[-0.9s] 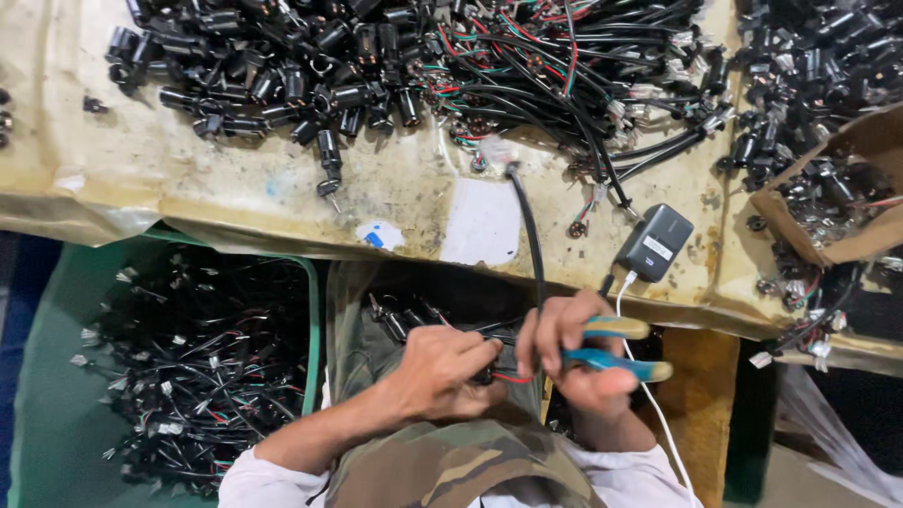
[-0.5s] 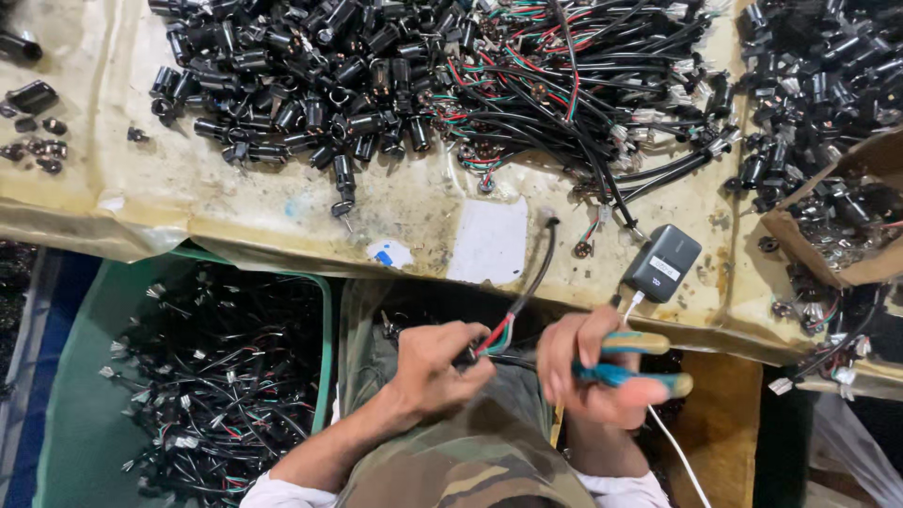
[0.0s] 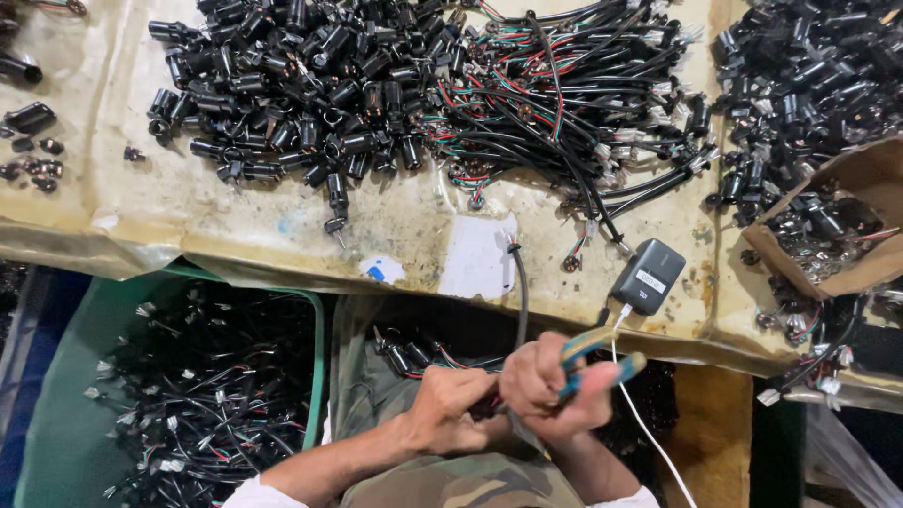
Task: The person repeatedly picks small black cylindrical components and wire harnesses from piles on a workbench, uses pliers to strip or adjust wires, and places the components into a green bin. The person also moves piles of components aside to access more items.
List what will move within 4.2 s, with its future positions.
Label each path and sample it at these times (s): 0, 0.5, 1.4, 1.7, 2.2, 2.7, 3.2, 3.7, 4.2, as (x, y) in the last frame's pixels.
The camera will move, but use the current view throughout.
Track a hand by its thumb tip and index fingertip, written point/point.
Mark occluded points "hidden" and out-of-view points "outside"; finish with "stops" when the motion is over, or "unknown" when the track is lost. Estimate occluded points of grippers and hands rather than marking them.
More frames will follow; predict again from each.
blue and yellow handled pliers: (593, 363) (568, 210) (470, 254) (460, 263) (472, 268) (512, 272) (489, 310) (539, 338) (545, 383)
black wire harness with cylindrical switch: (519, 336) (487, 415) hidden hidden hidden hidden hidden hidden hidden
black cylindrical component: hidden hidden hidden (398, 162) (429, 248) (425, 298) (436, 338) (451, 349) (472, 370)
black wire harness: hidden hidden (514, 209) (519, 214) (529, 220) (529, 223) (483, 246) (488, 274) (510, 305)
left hand: (499, 418)/(496, 394) (420, 438)/(448, 425) (418, 173)/(400, 154) (413, 187)/(394, 158) (449, 259)/(426, 233) (424, 291)/(440, 297) (462, 352)/(463, 338) (470, 357)/(460, 345) (491, 377)/(482, 362)
right hand: (618, 369)/(558, 379) (536, 203)/(539, 212) (450, 265)/(476, 254) (477, 282)/(472, 254) (482, 288)/(480, 257) (488, 279)/(498, 273) (467, 330)/(471, 311) (498, 351)/(505, 330) (532, 385)/(514, 373)

